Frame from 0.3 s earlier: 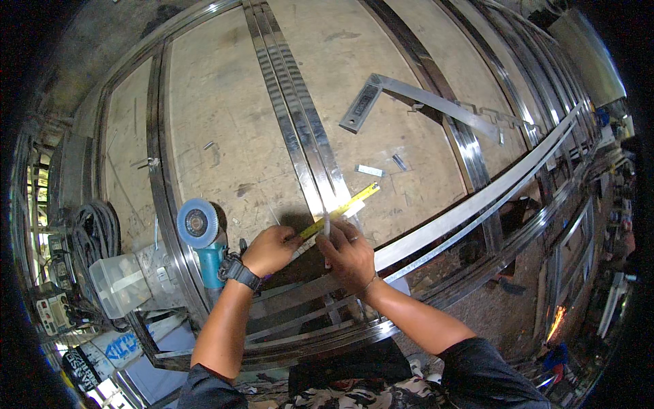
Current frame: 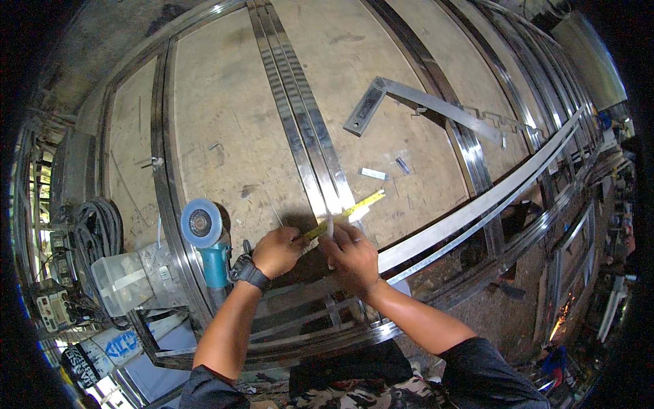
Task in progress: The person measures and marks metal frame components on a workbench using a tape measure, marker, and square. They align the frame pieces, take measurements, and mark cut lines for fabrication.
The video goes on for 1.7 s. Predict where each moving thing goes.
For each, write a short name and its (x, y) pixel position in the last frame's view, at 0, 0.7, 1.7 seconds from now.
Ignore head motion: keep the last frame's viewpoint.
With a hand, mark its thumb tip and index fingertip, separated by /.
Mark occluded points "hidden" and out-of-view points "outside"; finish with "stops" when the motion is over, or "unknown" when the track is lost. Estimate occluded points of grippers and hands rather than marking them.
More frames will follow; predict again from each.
black and white marker: (330, 233) (388, 201) (392, 207)
right hand: (334, 253)/(323, 235) (377, 208)/(380, 202) (380, 219)/(385, 209)

